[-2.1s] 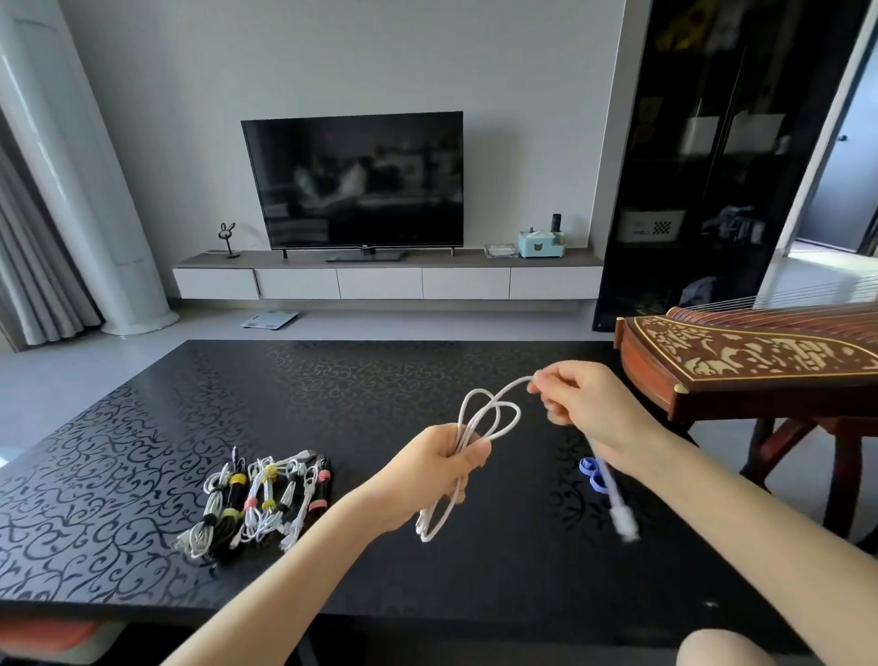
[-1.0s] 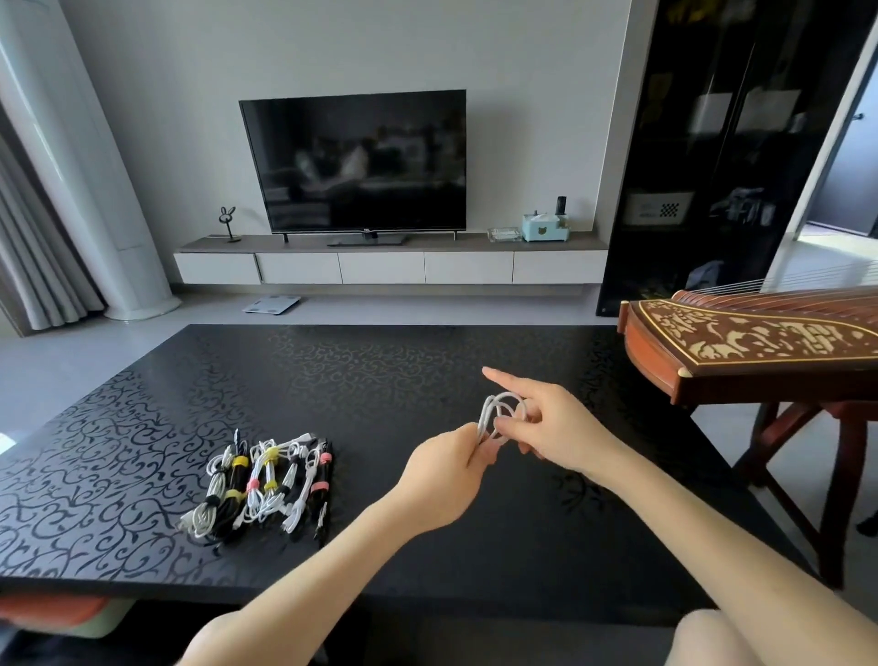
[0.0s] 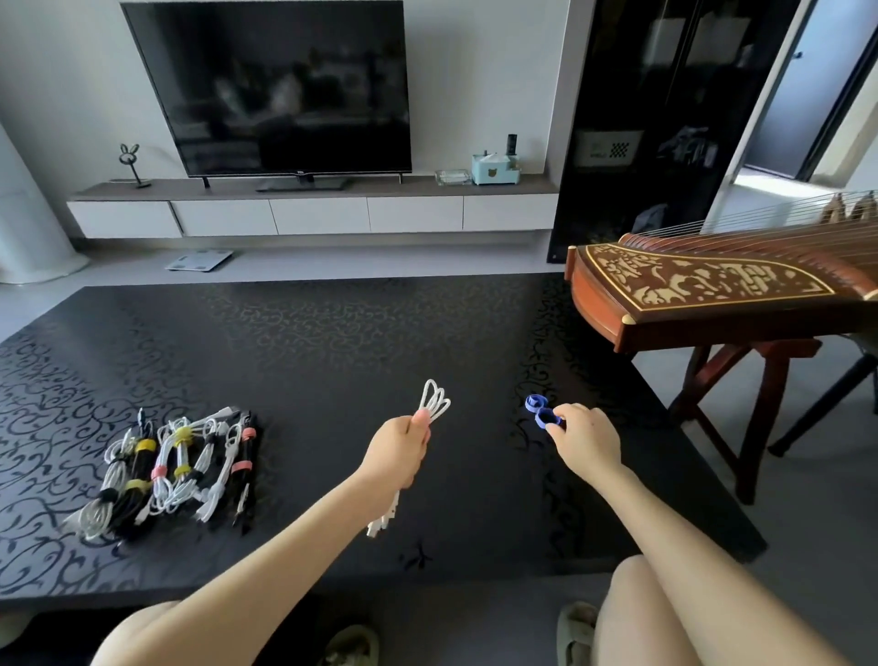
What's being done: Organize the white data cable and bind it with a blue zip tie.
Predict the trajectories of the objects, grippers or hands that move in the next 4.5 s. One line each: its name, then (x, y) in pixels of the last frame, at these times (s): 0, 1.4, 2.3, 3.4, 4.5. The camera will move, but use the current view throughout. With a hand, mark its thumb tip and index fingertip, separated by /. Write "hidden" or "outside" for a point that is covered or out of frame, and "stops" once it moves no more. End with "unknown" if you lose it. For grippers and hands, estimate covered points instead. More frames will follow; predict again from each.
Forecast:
white data cable: (409, 450) (429, 484) (391, 435) (433, 452) (462, 455)
blue cable tie: (547, 419) (469, 460) (424, 450) (450, 423) (479, 433)
left hand: (421, 407)/(417, 439) (458, 468)/(440, 467) (426, 432)/(433, 438) (440, 403)/(467, 436) (451, 420)/(458, 470)
right hand: (552, 420)/(557, 414) (473, 450)/(461, 463) (432, 453)/(434, 491) (453, 433)/(449, 471) (472, 391)/(480, 371)

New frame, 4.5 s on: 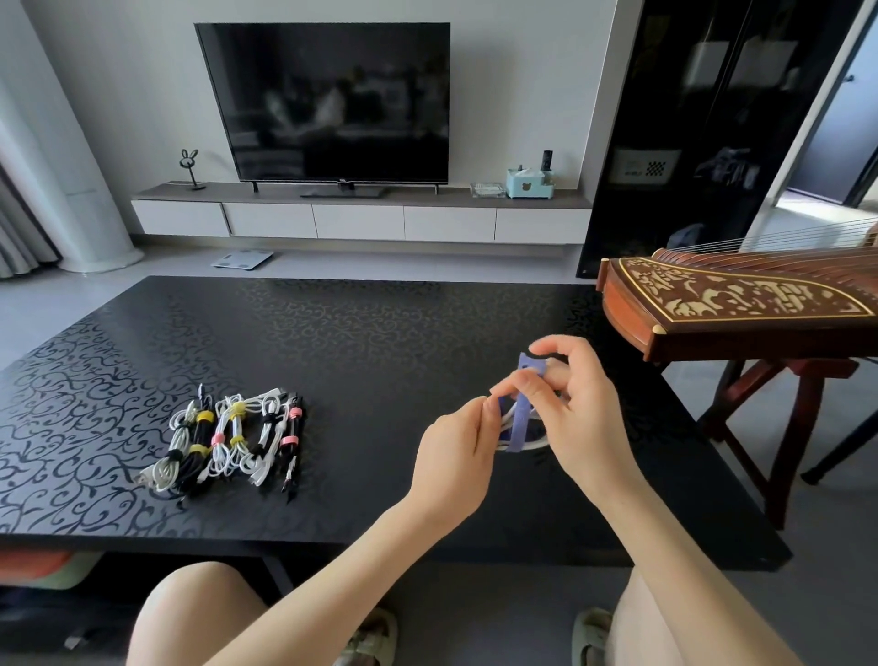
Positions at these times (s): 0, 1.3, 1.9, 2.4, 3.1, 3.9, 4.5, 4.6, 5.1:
white data cable: (502, 430) (507, 472) (525, 467) (475, 452) (477, 464) (500, 439) (523, 406) (520, 396) (508, 423)
blue cable tie: (524, 402) (522, 469) (532, 446) (514, 421) (501, 442) (516, 428) (529, 420) (523, 409) (535, 407)
left hand: (495, 397)/(497, 444) (505, 432)/(517, 439) (513, 461)/(499, 479) (498, 428)/(503, 446) (502, 454)/(502, 462) (504, 420)/(493, 426) (513, 403)/(512, 424) (505, 388)/(514, 418) (512, 397)/(512, 406)
right hand: (516, 371)/(525, 353) (516, 432)/(503, 411) (542, 395)/(536, 396) (557, 426)/(540, 446) (502, 432)/(499, 458) (523, 434)/(508, 429) (536, 424)/(513, 415) (527, 418)/(505, 418) (554, 419)/(534, 431)

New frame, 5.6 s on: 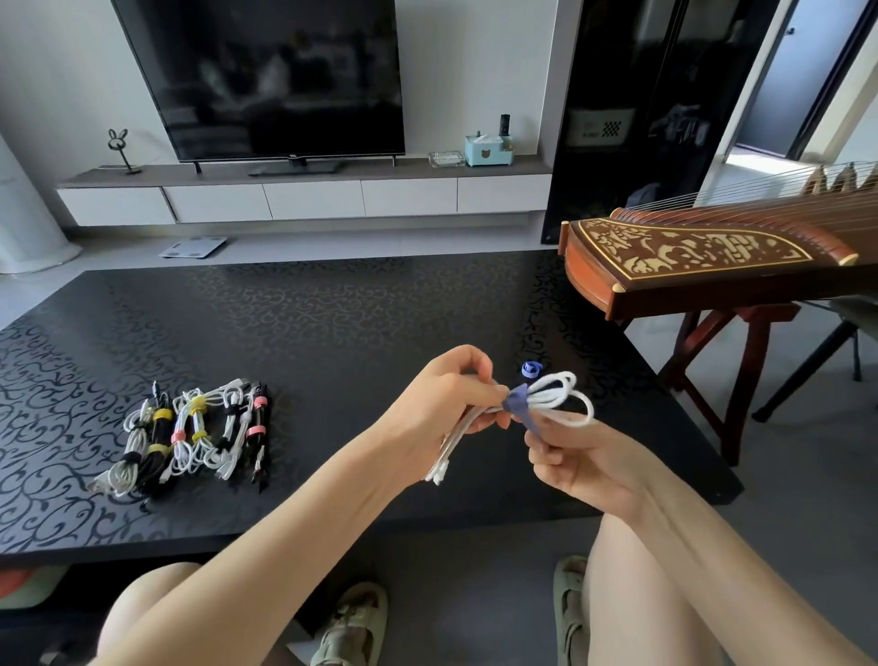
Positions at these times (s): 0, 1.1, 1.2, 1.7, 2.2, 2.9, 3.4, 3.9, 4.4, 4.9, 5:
white data cable: (494, 409) (503, 456) (504, 457) (545, 407) (493, 442) (454, 472) (456, 460) (460, 414) (439, 388) (436, 401) (434, 401)
blue cable tie: (520, 404) (532, 443) (536, 445) (531, 407) (510, 447) (489, 462) (497, 471) (468, 435) hidden hidden hidden
blue cable tie: (531, 369) (531, 369) (531, 369) (531, 369) (531, 369) (531, 369) (531, 369) (531, 369) (526, 367) (468, 378) (466, 386)
left hand: (493, 400)/(484, 381) (521, 433)/(520, 462) (525, 441)/(508, 457) (512, 389)/(479, 387) (497, 432)/(465, 425) (481, 444)/(465, 442) (455, 361)/(465, 363) (454, 377)/(481, 402) (446, 357)/(450, 375) (462, 369)/(469, 387) (462, 377)/(466, 390)
right hand: (522, 428)/(508, 418) (544, 464)/(541, 497) (547, 462)/(543, 493) (536, 412)/(516, 476) (482, 406)/(495, 444) (468, 473)/(508, 474) (476, 456)/(515, 491) (461, 417)/(447, 426) (521, 369)/(536, 368) (465, 387)/(467, 400) (460, 395)/(467, 409)

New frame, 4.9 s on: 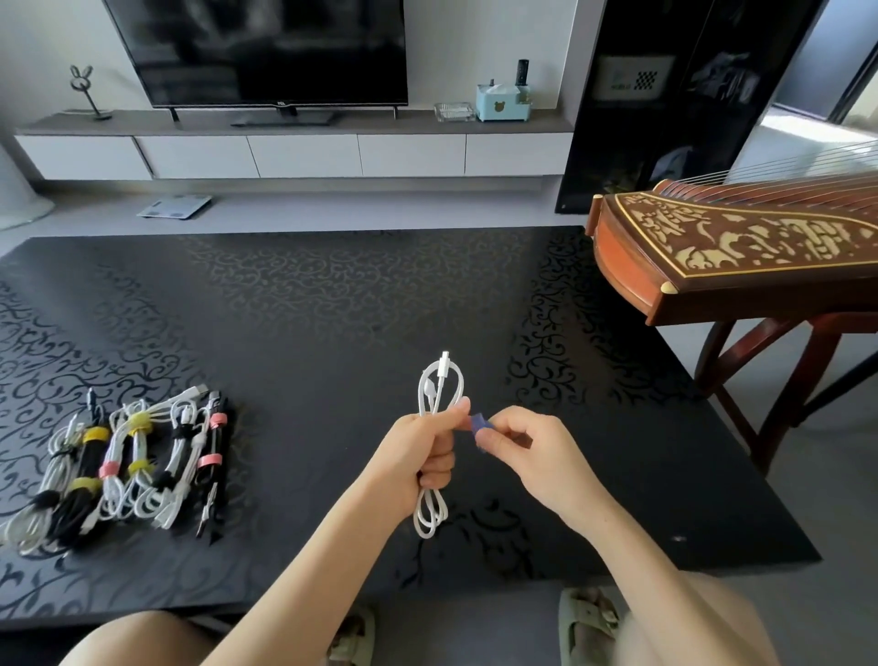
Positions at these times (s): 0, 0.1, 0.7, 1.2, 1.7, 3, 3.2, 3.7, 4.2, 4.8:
white data cable: (435, 446) (431, 449) (413, 477) (366, 483) (416, 475) (467, 615) (466, 630) (451, 609) outside (461, 660)
blue cable tie: (479, 424) (476, 440) (475, 475) (433, 496) (413, 435) (496, 580) (495, 622) (469, 583) (478, 633) (483, 648)
left hand: (470, 404)/(479, 429) (471, 417)/(475, 435) (465, 459)/(447, 471) (431, 440)/(413, 463) (408, 422)/(430, 482) (485, 539)/(487, 581) (487, 551)/(486, 594) (461, 521)/(463, 579) (489, 601)/(481, 635) (487, 578)/(480, 630)
right hand: (474, 431)/(476, 447) (467, 445)/(476, 464) (476, 481)/(455, 459) (450, 488)/(438, 517) (426, 441)/(411, 430) (518, 500)/(516, 501) (529, 491)/(523, 495) (475, 597)/(454, 610) (497, 554)/(484, 576) (493, 542)/(489, 616)

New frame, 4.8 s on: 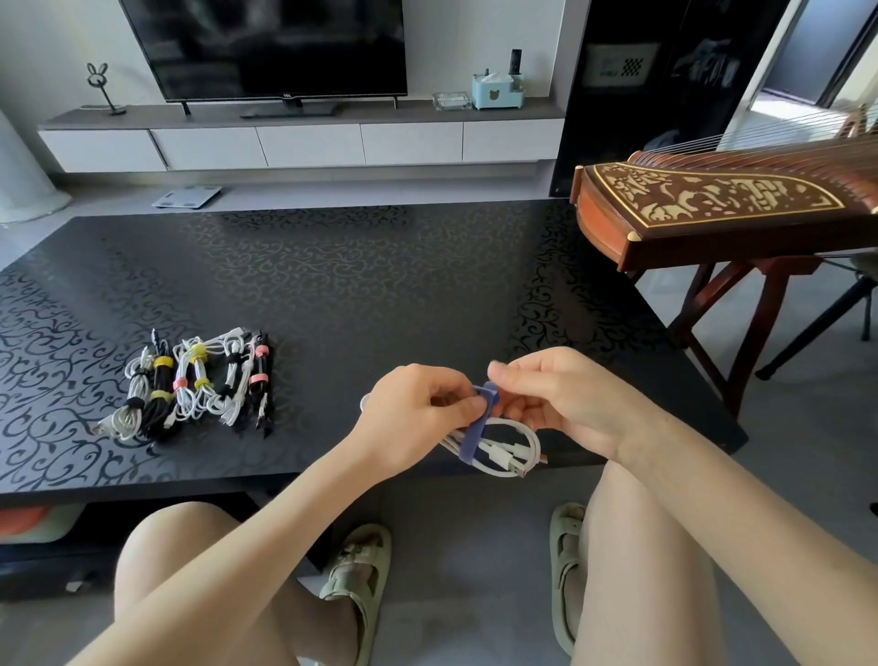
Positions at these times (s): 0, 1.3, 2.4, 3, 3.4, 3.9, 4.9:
white data cable: (464, 439) (498, 374) (486, 408) (473, 386) (469, 372) (496, 359) (464, 351)
blue cable tie: hidden hidden hidden (446, 412) (449, 408) (448, 402) (445, 390)
blue cable tie: (477, 419) (510, 349) hidden (514, 366) (490, 345) (504, 352) (480, 321)
left hand: (481, 393)/(475, 420) (466, 362)/(482, 380) (485, 394)/(473, 417) (499, 358)/(486, 379) (480, 361)/(476, 360) (472, 358)/(478, 375) (475, 312)/(464, 344)
right hand: (483, 366)/(481, 406) (540, 317)/(536, 331) unknown

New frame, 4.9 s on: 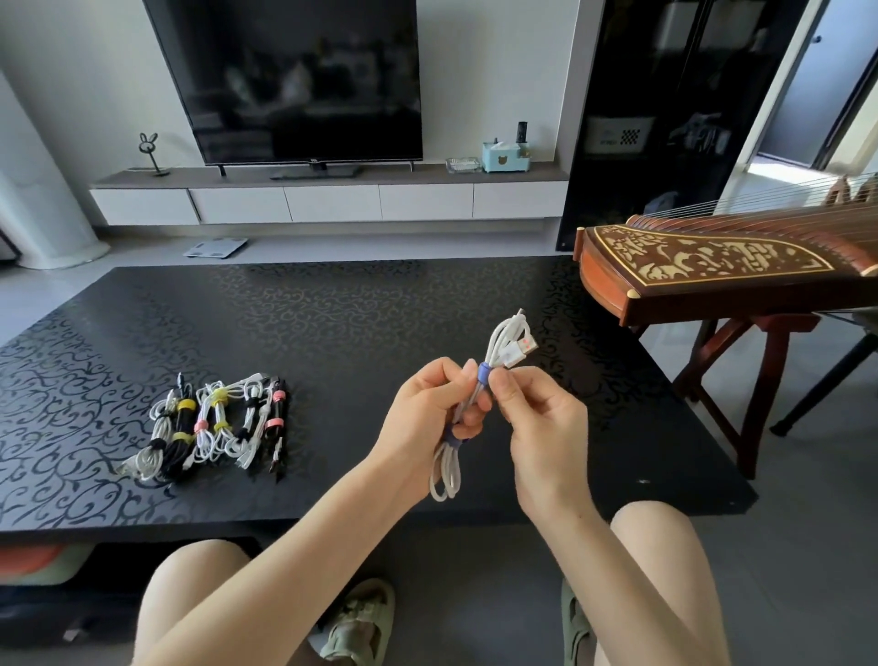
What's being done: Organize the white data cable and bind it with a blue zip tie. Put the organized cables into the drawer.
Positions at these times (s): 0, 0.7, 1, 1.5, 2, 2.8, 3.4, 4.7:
white data cable: (469, 402) (315, 430) (289, 439) (295, 432) (295, 432) (295, 432) (295, 432) hidden
blue cable tie: (451, 438) (311, 455) (292, 458) (292, 448) (292, 448) (292, 448) (292, 448) hidden
blue cable tie: (484, 373) (323, 401) (294, 417) (298, 416) (298, 416) (298, 416) hidden hidden
black drawer: hidden (78, 623) (78, 623) (78, 623) (111, 620) outside outside outside
bunch of tied cables: (240, 423) (240, 423) (240, 423) (240, 423) (240, 423) (240, 423) (240, 423) (108, 586)
left hand: (479, 367)/(469, 396) (244, 453)/(254, 455) (139, 552)/(148, 544) (147, 626)/(157, 621) (150, 658)/(160, 633) outside (142, 446)/(135, 459) (111, 595)/(71, 584)
right hand: (491, 371)/(477, 385) (306, 408)/(304, 425) (281, 419)/(285, 440) (202, 493)/(208, 484) (221, 519)/(198, 495) (220, 522)/(199, 492) (280, 407)/(318, 401) (116, 602)/(102, 566)

